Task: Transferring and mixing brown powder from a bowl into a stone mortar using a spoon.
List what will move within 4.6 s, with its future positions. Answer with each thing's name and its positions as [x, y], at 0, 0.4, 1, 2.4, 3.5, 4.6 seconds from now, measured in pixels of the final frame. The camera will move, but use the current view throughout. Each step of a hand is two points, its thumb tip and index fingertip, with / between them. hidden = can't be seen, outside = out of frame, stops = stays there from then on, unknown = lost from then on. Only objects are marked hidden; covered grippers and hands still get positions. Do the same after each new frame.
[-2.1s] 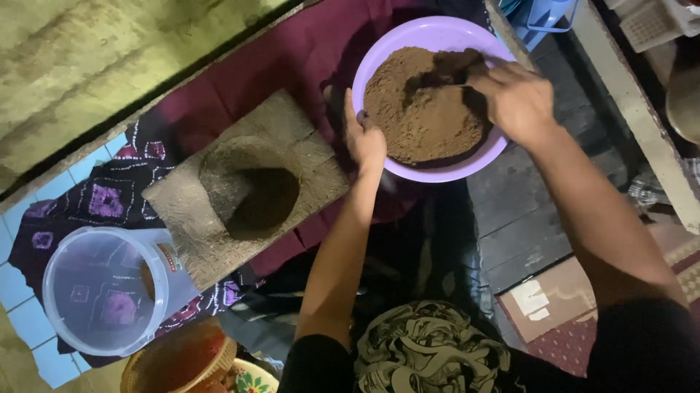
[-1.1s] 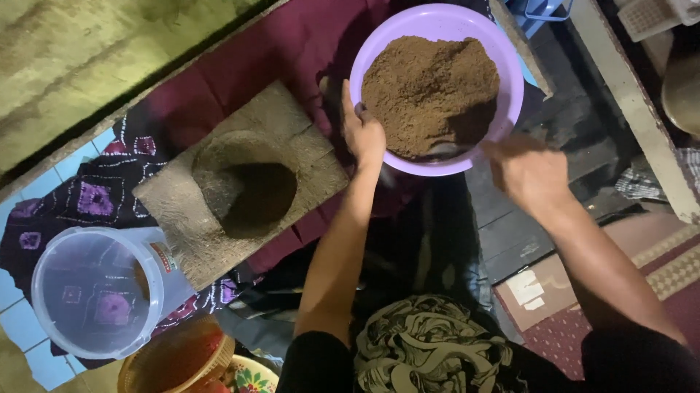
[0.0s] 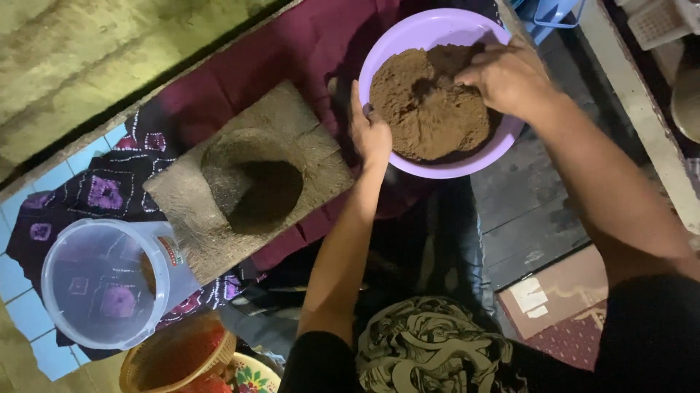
metal spoon: [451, 84] [497, 122] hidden [484, 109] [327, 143] [267, 181]
left hand: [369, 115]/[352, 82] [369, 112]/[353, 82] [367, 107]/[353, 81] [366, 107]/[353, 80] [178, 161]/[171, 124] [218, 197]/[180, 189]
right hand: [483, 88]/[453, 82] [508, 124]/[522, 128] [486, 110]/[474, 103] [497, 140]/[499, 109] [369, 144]/[364, 143] [290, 192]/[286, 192]

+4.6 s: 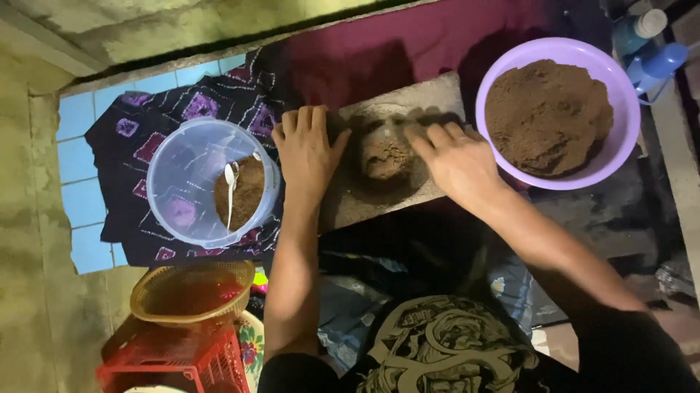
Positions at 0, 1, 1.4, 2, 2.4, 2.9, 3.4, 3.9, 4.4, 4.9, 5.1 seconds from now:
metal spoon: [407, 131] [406, 179] [404, 161] [406, 115] [405, 102] [449, 100] [632, 97] [581, 157] [606, 131] [590, 154] [603, 139]
left hand: [347, 135]/[323, 115] [345, 133]/[324, 115] [344, 118]/[320, 97] [289, 96]/[303, 75] [320, 117]/[358, 94] [360, 99]/[412, 80] [523, 74]/[523, 66] [487, 127]/[473, 88] stops
right hand: [426, 146]/[419, 146] [420, 188]/[424, 199] [429, 152]/[410, 162] [432, 96]/[416, 113] [435, 72]/[417, 94] [489, 71]/[469, 94] [692, 90]/[652, 94] [591, 205]/[601, 165] [614, 142]/[620, 154] [604, 173]/[610, 183] [614, 156]/[620, 165]

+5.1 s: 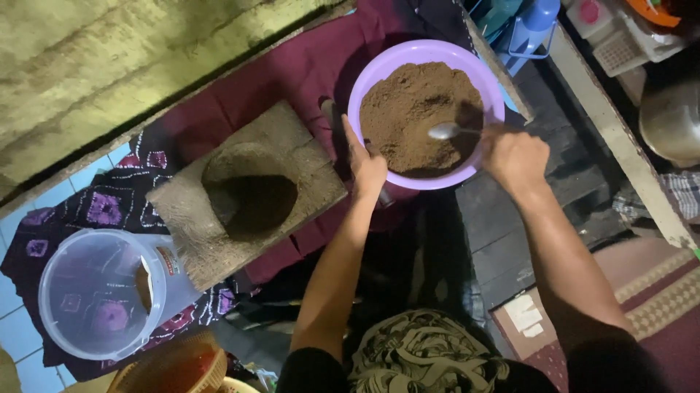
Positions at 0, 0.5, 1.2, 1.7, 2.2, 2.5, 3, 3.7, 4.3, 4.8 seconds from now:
metal spoon: [470, 131] [466, 115] [492, 101] [448, 122] [454, 84] [435, 123] [455, 146] [494, 102] [389, 127] [449, 155]
right hand: [483, 145]/[494, 150] [474, 125]/[484, 151] [502, 122]/[502, 111] [461, 145]/[463, 136] [468, 96]/[462, 84] [461, 134]/[439, 122] [467, 168]/[456, 158] [504, 116]/[499, 103] [398, 143]/[380, 132] [465, 165]/[453, 158]

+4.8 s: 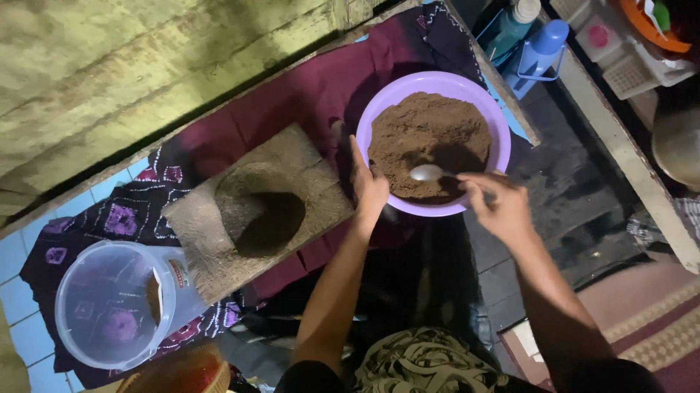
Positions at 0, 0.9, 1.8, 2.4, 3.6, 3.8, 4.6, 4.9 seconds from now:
metal spoon: [453, 176] [455, 156] [492, 152] [442, 139] [476, 147] [450, 141] [314, 213] [267, 238]
left hand: [371, 169]/[351, 138] [372, 168]/[351, 137] [371, 168]/[351, 139] [369, 169]/[350, 139] [383, 159]/[371, 130] [343, 151]/[344, 124] [226, 203]/[201, 188] [227, 218]/[202, 205]
right hand: [469, 187]/[457, 179] [462, 168]/[457, 165] [494, 156]/[499, 158] [446, 146]/[440, 144] [507, 148]/[494, 157] [485, 136]/[477, 145] [245, 269]/[248, 265] [281, 266]/[276, 258]

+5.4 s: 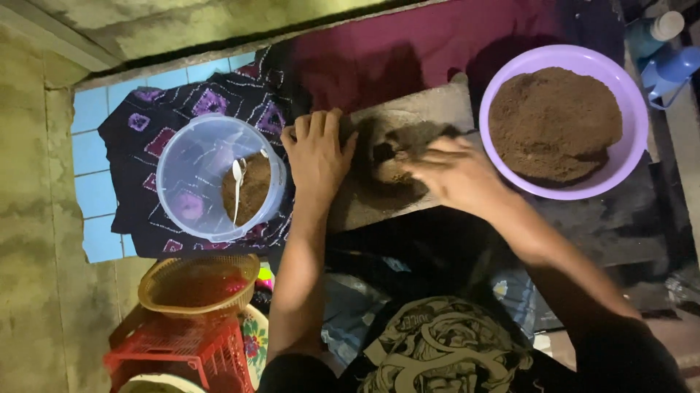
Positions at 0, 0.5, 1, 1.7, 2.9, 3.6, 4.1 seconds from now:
metal spoon: [409, 165] [403, 159] [418, 171] [394, 192] [421, 153] [427, 168] [413, 188]
right hand: [415, 173]/[407, 169] [402, 168]/[406, 169] [418, 185]/[420, 184] [404, 201]/[402, 201] [428, 173]/[420, 167] [438, 178]/[429, 176] [433, 192]/[423, 191]

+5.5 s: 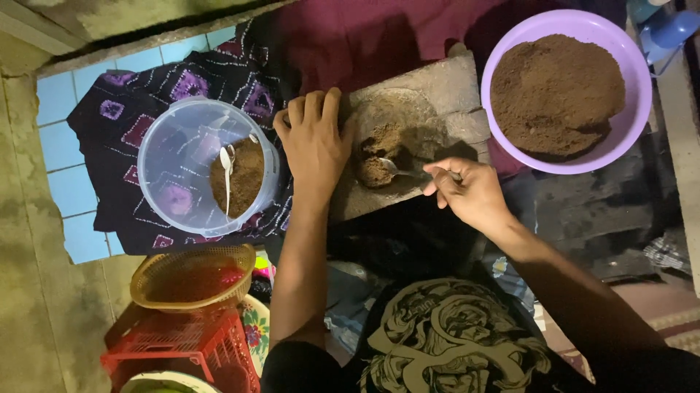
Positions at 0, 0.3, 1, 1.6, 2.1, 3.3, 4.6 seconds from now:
metal spoon: [413, 174] [417, 162] [435, 106] [436, 104] [448, 107] [610, 127] [617, 135]
left hand: [350, 121]/[335, 97] [351, 116]/[335, 94] [329, 72]/[322, 47] [332, 106]/[341, 84] [347, 105]/[382, 73] [519, 103]/[528, 54] [497, 99]/[499, 60]
right hand: [440, 172]/[425, 172] [447, 159]/[431, 157] [472, 98]/[455, 96] [471, 96]/[458, 91] [485, 96]/[471, 89] [612, 140]/[613, 128] [629, 147]/[619, 150]

